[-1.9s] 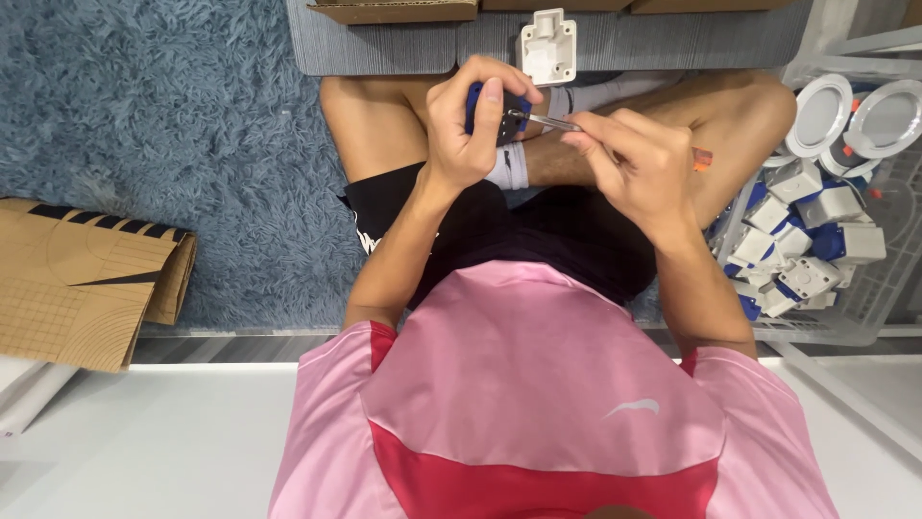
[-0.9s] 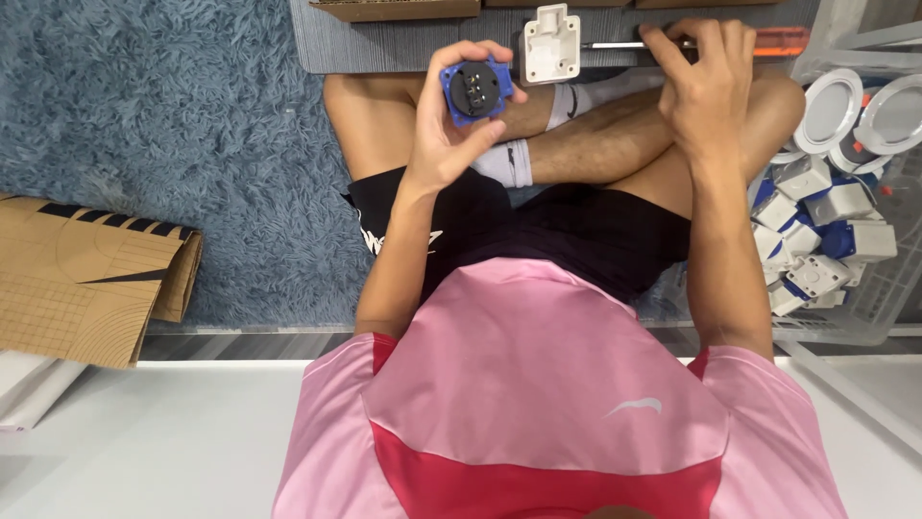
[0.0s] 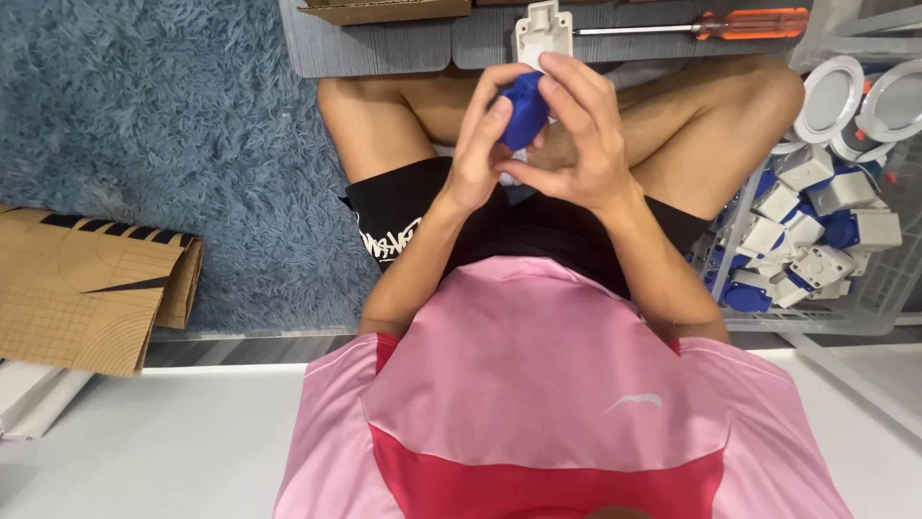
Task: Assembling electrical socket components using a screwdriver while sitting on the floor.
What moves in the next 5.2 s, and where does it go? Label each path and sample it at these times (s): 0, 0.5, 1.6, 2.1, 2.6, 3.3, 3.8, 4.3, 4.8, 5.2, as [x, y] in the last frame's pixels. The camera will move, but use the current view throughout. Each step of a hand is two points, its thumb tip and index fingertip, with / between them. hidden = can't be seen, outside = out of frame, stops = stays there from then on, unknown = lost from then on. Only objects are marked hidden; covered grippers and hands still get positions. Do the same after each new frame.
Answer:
blue and black socket insert: [523, 111] [532, 126] [526, 125] [531, 122] [537, 107] [537, 110] stops
left hand: [508, 104]/[535, 78] [504, 96]/[541, 99] [509, 116]/[534, 110] [548, 148]/[540, 80] [534, 133]/[522, 67] [534, 138]/[514, 65] [531, 137]/[516, 68] [535, 149]/[529, 92] [535, 146]/[523, 81] [539, 150]/[524, 78]
right hand: [494, 156]/[546, 83] [521, 157]/[541, 94] [503, 165]/[539, 89] [565, 127]/[569, 75] [564, 111]/[576, 82] [567, 117]/[570, 92] [560, 125]/[576, 85] [587, 112]/[576, 78] [589, 118]/[580, 71] [578, 121]/[574, 92]

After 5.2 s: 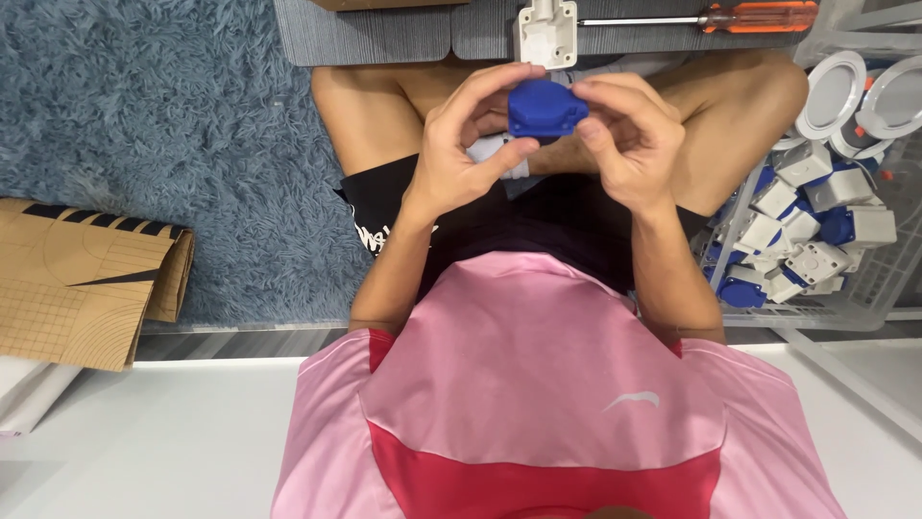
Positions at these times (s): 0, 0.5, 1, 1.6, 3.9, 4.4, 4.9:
empty white socket housing: [547, 35] [547, 35] [547, 35] [547, 35] [551, 11] [525, 30] [505, 104]
left hand: [542, 147]/[528, 72] [535, 143]/[522, 65] [531, 137]/[536, 86] [541, 143]/[532, 79] [581, 47]/outside [553, 58]/outside [515, 153]/[473, 56]

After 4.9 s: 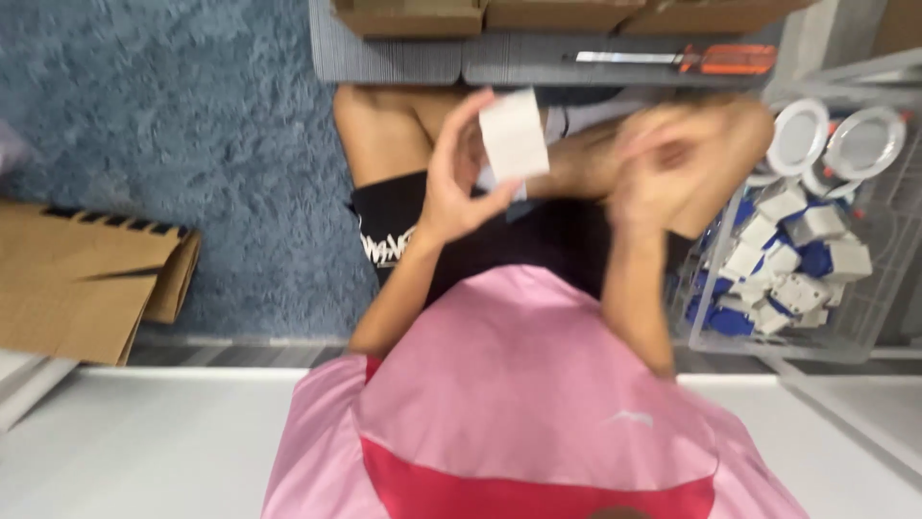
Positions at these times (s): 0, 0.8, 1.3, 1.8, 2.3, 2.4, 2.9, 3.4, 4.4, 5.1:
empty white socket housing: [513, 136] [548, 175] [543, 186] [544, 181] [543, 190] [547, 192] [550, 197] [532, 195] [444, 189] [640, 154]
left hand: [520, 177]/[488, 95] [518, 203]/[521, 133] [504, 195]/[519, 130] [510, 202]/[519, 129] [542, 243]/[519, 167] [545, 244]/[520, 168] [534, 241]/[506, 151] [516, 230]/[505, 168] [415, 203]/[452, 147] [614, 190]/[615, 106]
right hand: [647, 124]/[670, 137] [537, 197]/[596, 151] [524, 205]/[595, 167] [539, 202]/[596, 175] [576, 238]/[582, 157] [575, 234]/[589, 148] [556, 239]/[599, 177] [517, 234]/[577, 189] [439, 222]/[462, 154] [617, 190]/[650, 134]

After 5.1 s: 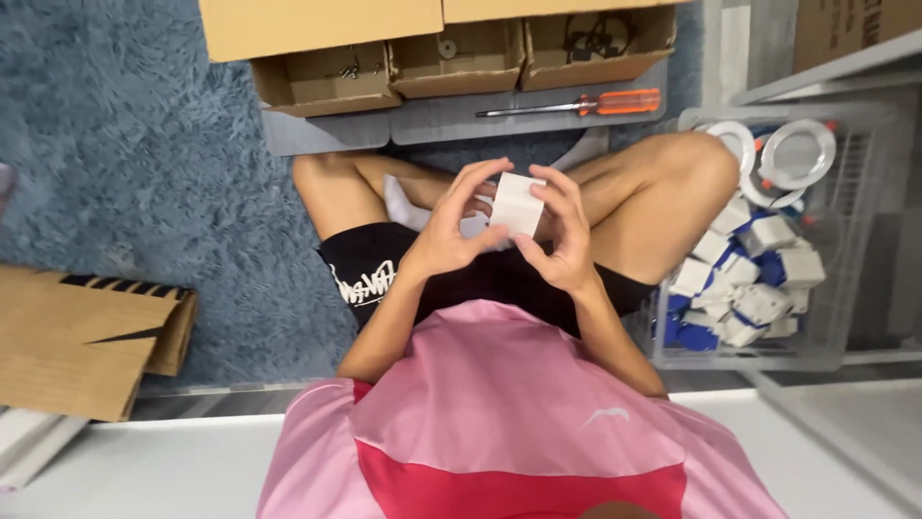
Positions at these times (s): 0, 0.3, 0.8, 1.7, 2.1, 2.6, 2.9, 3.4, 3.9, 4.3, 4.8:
empty white socket housing: [517, 205] [536, 181] [497, 175] [459, 207] [468, 199] [454, 196] [464, 202] [463, 200] [457, 205] [463, 196] [459, 198]
left hand: [512, 234]/[503, 163] [522, 190]/[530, 147] [495, 207]/[489, 144] [459, 230]/[456, 175] [469, 236]/[457, 167] [457, 223]/[447, 165] [464, 240]/[452, 175] [468, 227]/[455, 165] [435, 207]/[451, 159] [466, 233]/[451, 169] [452, 215]/[448, 160]
right hand: [514, 234]/[531, 185] [538, 205]/[540, 189] [509, 206]/[516, 142] [464, 238]/[470, 193] [477, 223]/[494, 159] [466, 237]/[477, 162] [478, 221]/[484, 164] [478, 227]/[484, 158] [467, 233]/[474, 179] [487, 218]/[487, 153] [468, 227]/[474, 173]

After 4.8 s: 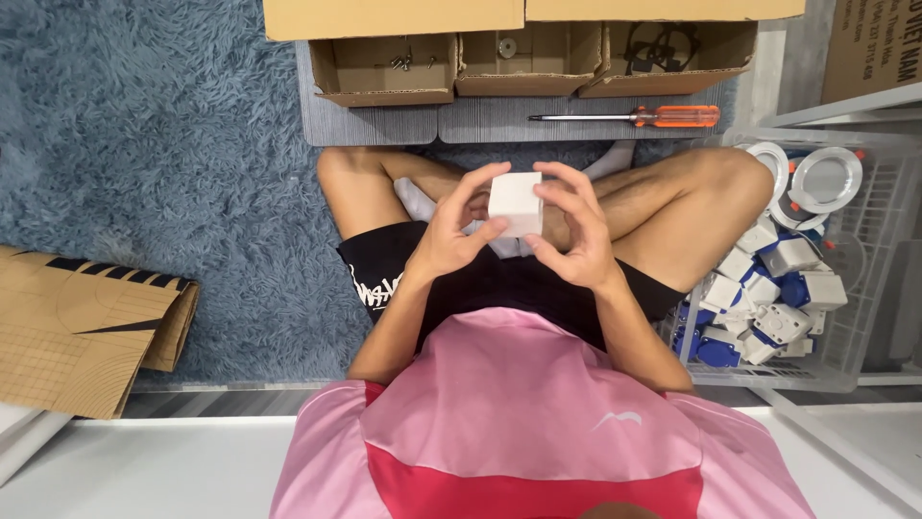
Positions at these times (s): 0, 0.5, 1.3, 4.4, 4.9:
left hand: [507, 220]/[504, 162] [511, 230]/[505, 166] [500, 220]/[509, 173] [497, 209]/[489, 190] [503, 204]/[491, 186]

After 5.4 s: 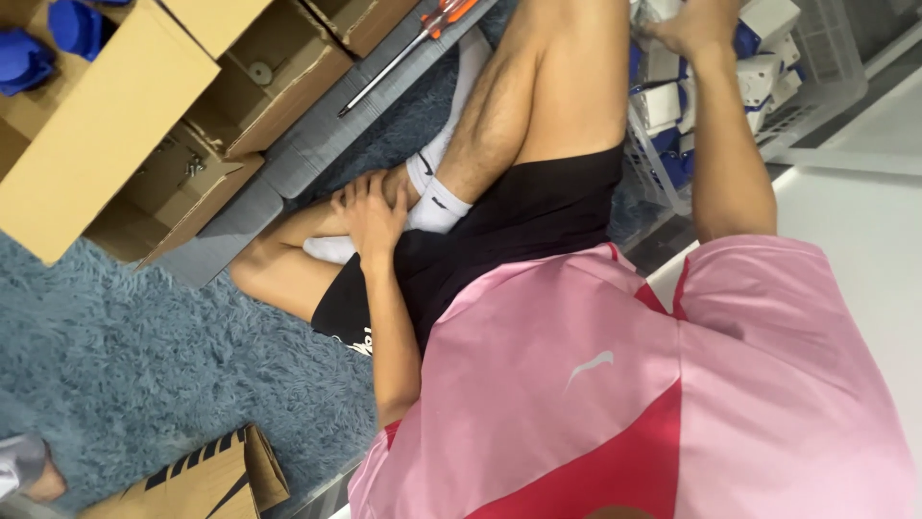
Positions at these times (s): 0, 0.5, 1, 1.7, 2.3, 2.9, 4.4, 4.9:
white socket with blue lid: [663, 12] [703, 2] [424, 143] [390, 193] [347, 190] [329, 174] [322, 170] [322, 169]
left hand: [402, 183]/[385, 177] [406, 187]/[397, 171] [403, 214]/[361, 170] [387, 214]/[357, 187] [347, 191]/[340, 166] [330, 162]/[324, 151] [338, 159]/[312, 169] [344, 158]/[311, 155]
right hand: [637, 28]/outside outside [433, 87]/[410, 116] [405, 226]/[376, 175] [365, 215]/[329, 159] [344, 180]/[316, 131] [341, 171]/[314, 130] [340, 171]/[312, 132]

